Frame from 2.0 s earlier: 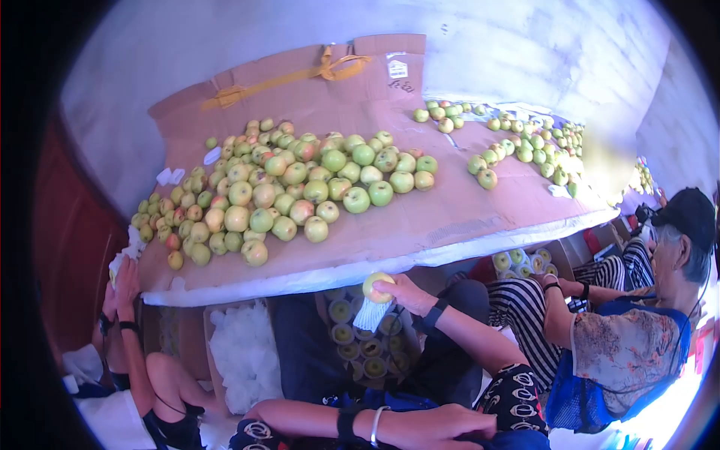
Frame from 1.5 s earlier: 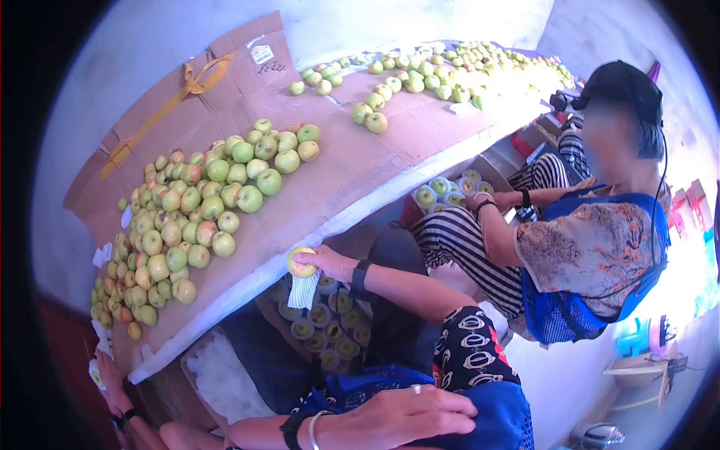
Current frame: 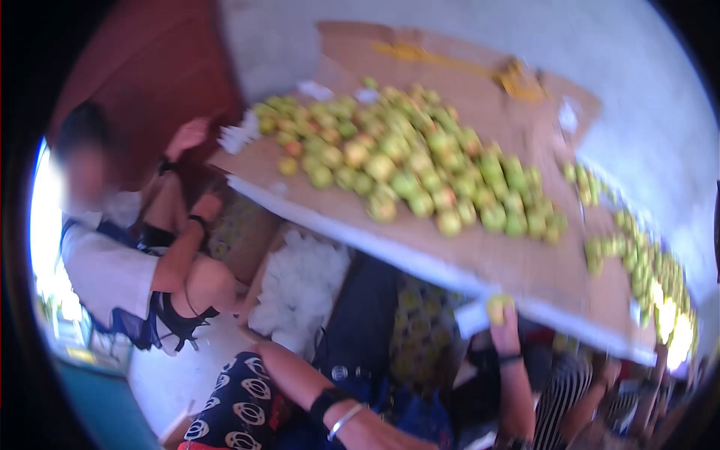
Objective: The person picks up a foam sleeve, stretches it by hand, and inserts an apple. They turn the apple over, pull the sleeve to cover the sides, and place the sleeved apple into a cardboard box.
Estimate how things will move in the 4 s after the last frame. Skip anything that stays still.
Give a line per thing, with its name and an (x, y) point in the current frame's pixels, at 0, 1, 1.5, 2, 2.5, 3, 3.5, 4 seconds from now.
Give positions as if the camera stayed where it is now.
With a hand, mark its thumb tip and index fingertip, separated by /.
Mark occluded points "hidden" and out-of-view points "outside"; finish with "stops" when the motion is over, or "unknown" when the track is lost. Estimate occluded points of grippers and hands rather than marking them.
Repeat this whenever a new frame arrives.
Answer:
yellow-green apple: (499, 307) (439, 328) (482, 316) (475, 313) (472, 316) (453, 323) (440, 325) (444, 323)
white foam net sleeve: (471, 318) (452, 306) (424, 321) (422, 325) (418, 329) (415, 323) (421, 305) (416, 320)
left hand: outside (433, 334)/(434, 304) (416, 322)/(423, 313) (421, 324)/(425, 316) (416, 320)/(419, 320) (422, 320)/(424, 306) (419, 309)/(419, 308) (411, 321)/(412, 316)
right hand: (506, 306)/(496, 296) (425, 337)/(444, 317) (499, 321)/(486, 302) (493, 317)/(475, 301) (486, 320)/(468, 305) (470, 318)/(447, 309) (445, 331)/(439, 312) (452, 327)/(442, 308)

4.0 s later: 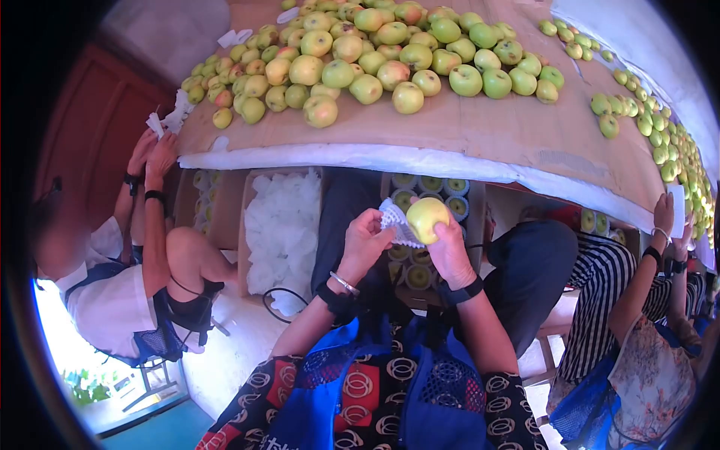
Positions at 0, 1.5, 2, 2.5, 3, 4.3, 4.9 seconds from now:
yellow-green apple: (428, 219) (416, 218) (410, 218) (408, 224) (424, 210) (408, 228) (418, 217)
white foam net sleeve: (397, 223) (392, 200) (391, 218) (393, 201) (393, 223) (404, 212) (409, 206)
left hand: (392, 226)/(391, 220) (394, 216)/(394, 220) (383, 211)/(390, 218) (382, 208)/(386, 213) (381, 214)/(379, 219) (394, 213)/(390, 209) (421, 231)/(404, 200)
right hand: (437, 223)/(423, 201) (402, 233)/(437, 189) (401, 235)/(426, 200) (406, 240)/(421, 201) (415, 228)/(438, 191) (395, 245)/(419, 204) (408, 229)/(434, 198)

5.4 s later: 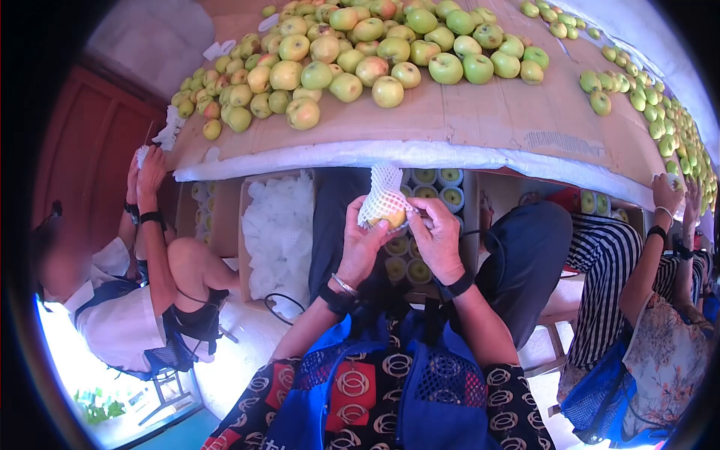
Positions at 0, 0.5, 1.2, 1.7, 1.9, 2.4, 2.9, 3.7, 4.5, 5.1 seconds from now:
yellow-green apple: (386, 211) (373, 207) (398, 208) (402, 206) (404, 204) (407, 207) (385, 226) stops
white foam net sleeve: (385, 198) (377, 200) (397, 200) (399, 203) (400, 201) (406, 209) (391, 230) stops
left hand: (384, 222)/(371, 198) (380, 220)/(359, 195) (395, 223)/(380, 195) (378, 219)/(379, 209) (389, 229)/(389, 220) (373, 226)/(369, 207) (358, 199)/(385, 192) (370, 213)/(380, 204) (378, 217)/(381, 200) (358, 203)/(377, 208)
right hand: (409, 215)/(411, 202) (396, 231)/(394, 226) (398, 220)/(413, 199) (390, 226)/(410, 192) (394, 225)/(413, 190) (404, 224)/(409, 194) (385, 240)/(392, 210) (396, 240)/(406, 219) (407, 234)/(408, 221) (403, 235)/(405, 223)

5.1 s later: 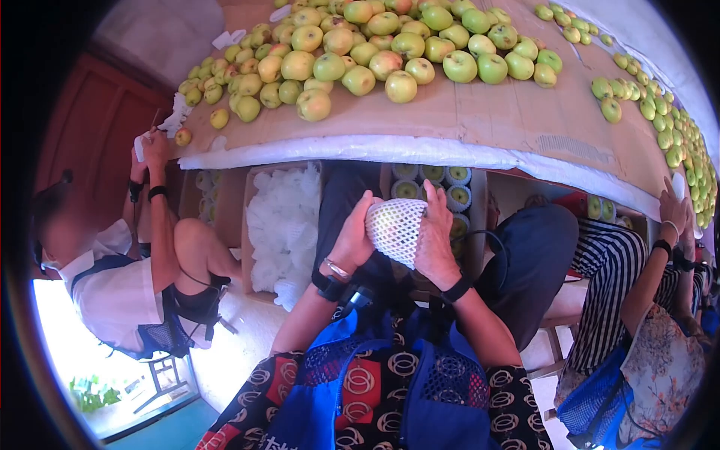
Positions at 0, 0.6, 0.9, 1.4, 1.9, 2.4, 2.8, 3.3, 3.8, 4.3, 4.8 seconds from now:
yellow-green apple: (393, 226) (378, 225) (387, 226) (395, 226) (395, 231) (387, 232) (373, 219) (388, 222) (367, 207) (386, 223) (388, 222)
white foam net sleeve: (396, 229) (382, 228) (387, 227) (392, 226) (389, 232) (385, 235) (375, 220) (387, 224) (366, 215) (384, 227) (388, 223)
left hand: (367, 198)/(386, 203) (362, 199)/(393, 199) (364, 198)/(392, 194) (372, 205)/(390, 203) (378, 210)/(392, 212) (371, 209)/(396, 200) (350, 199)/(382, 197) (362, 203)/(382, 203) (338, 200)/(363, 186) (358, 215)/(386, 204) (382, 210)/(389, 205)
right hand: (411, 232)/(414, 220) (453, 201)/(454, 192) (404, 232)/(401, 220) (395, 240)/(401, 204) (390, 242)/(398, 209) (404, 226)/(410, 208) (407, 223)/(407, 211) (391, 238)/(399, 217) (383, 243)/(393, 230) (372, 256)/(408, 196) (380, 246)/(402, 188)

